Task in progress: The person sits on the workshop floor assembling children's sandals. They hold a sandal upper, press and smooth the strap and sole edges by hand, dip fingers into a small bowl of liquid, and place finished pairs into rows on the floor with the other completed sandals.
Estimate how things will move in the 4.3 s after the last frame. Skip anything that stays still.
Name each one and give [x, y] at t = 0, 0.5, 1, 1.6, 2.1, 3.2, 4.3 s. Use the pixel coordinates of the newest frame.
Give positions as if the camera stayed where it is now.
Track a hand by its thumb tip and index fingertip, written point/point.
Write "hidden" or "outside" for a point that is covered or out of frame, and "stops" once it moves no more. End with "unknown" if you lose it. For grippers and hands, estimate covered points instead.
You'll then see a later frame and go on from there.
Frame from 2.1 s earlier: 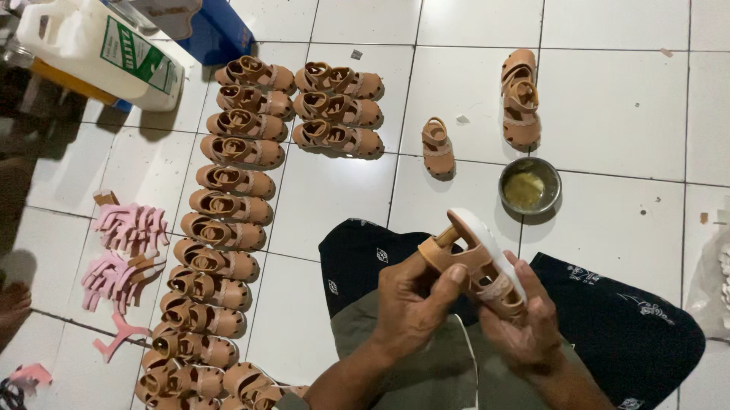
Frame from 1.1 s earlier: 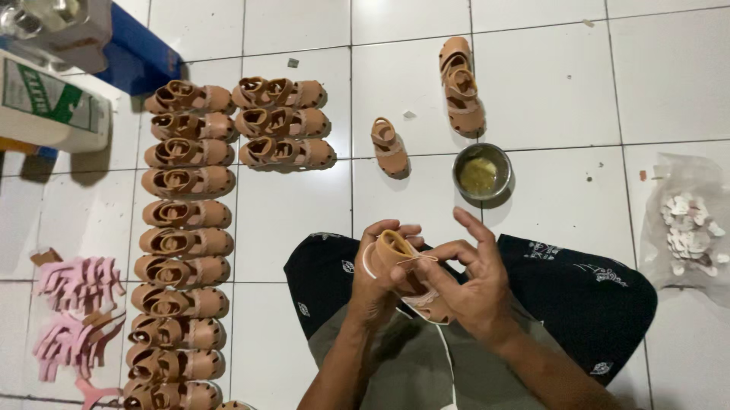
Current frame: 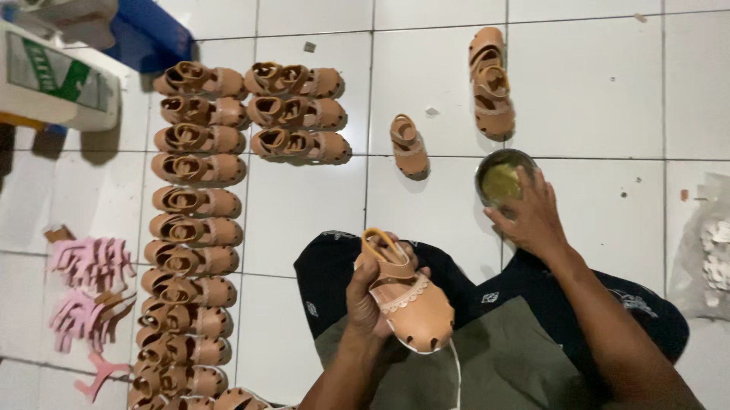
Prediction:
tan child's sandal: [408, 296] [409, 338] [408, 350] [411, 337] [410, 340] [401, 323] [359, 239]
left hand: [370, 262]/[390, 240] [364, 302]/[393, 266] [371, 313]/[395, 275] [389, 303]/[397, 273] [395, 302]/[398, 277] [344, 288]/[386, 254] [332, 243]/[357, 229]
right hand: [482, 209]/[497, 203] [524, 334]/[426, 302] [514, 355]/[422, 315] [476, 373]/[452, 321] [469, 339]/[451, 322] [484, 324]/[486, 273] [385, 258]/[391, 213]

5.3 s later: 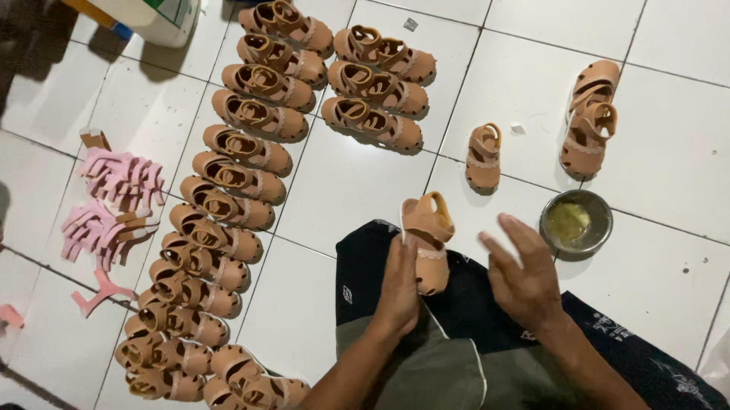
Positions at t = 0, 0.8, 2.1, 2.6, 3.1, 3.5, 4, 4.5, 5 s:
tan child's sandal: [425, 244] [414, 256] [396, 323] [409, 293] [357, 176] [354, 161] [346, 144] stops
tan child's sandal: [484, 158] [503, 191] [502, 349] [483, 305] [413, 188] [401, 175] [390, 159] stops
tan child's sandal: [595, 87] [595, 87] [595, 87] [595, 87] [595, 87] [595, 87] [595, 87] [595, 87] [423, 178]
tan child's sandal: [585, 143] [585, 143] [585, 143] [585, 143] [585, 143] [585, 143] [585, 143] [560, 143] [503, 235]
left hand: [406, 239]/[422, 233] [381, 235]/[412, 238] [375, 276]/[410, 317] [353, 249]/[382, 266] [306, 161]/[321, 153] [326, 155]/[343, 160] [327, 167]/[337, 169] [408, 180]/[414, 183] [430, 160]/[422, 150]
right hand: [488, 258]/[482, 230] [497, 212]/[551, 163] outside/[562, 308] [508, 344]/[536, 277] [408, 198]/[441, 153] [408, 174]/[442, 139] [549, 129]/[615, 86] [580, 104]/[625, 59] [505, 229]/[544, 176]

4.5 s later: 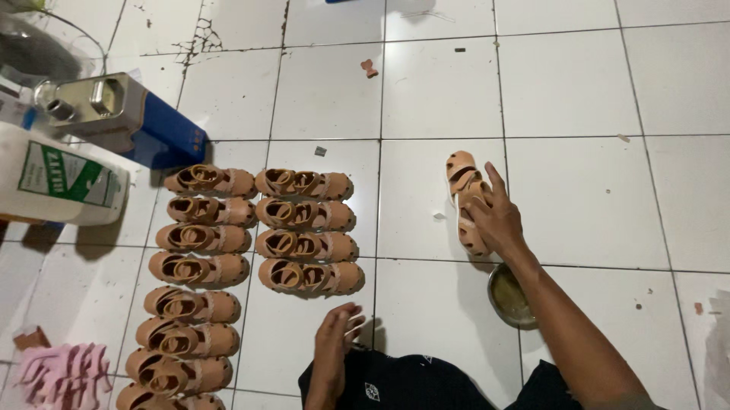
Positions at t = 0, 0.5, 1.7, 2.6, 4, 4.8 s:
tan child's sandal: [463, 175] [365, 291] [454, 398] [446, 380] [458, 398] outside
tan child's sandal: [474, 225] [452, 334] [443, 338] stops
left hand: [343, 309]/[354, 303] [350, 296]/[345, 280] outside outside outside outside/[428, 409]
right hand: [468, 203]/[487, 161] [441, 341]/[457, 280] outside outside outside outside/[509, 399]

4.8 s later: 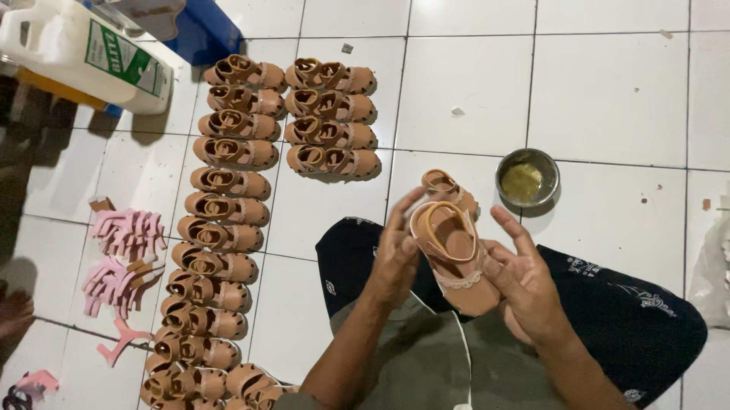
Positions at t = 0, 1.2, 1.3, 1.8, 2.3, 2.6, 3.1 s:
tan child's sandal: [454, 256] [434, 270] [433, 271] [436, 258] [436, 303] [437, 299] [445, 301]
left hand: [409, 243]/[420, 194] [408, 255]/[433, 231] [399, 253]/[433, 221] [398, 236]/[429, 215] [404, 278]/[430, 248] [427, 295]/[432, 252] [427, 293]/[431, 259]
right hand: [489, 261]/[494, 214] [497, 192]/[513, 160] [490, 188]/[507, 158] [500, 195]/[516, 195] [518, 283]/[451, 254] [461, 300]/[478, 229] [488, 292]/[480, 244]

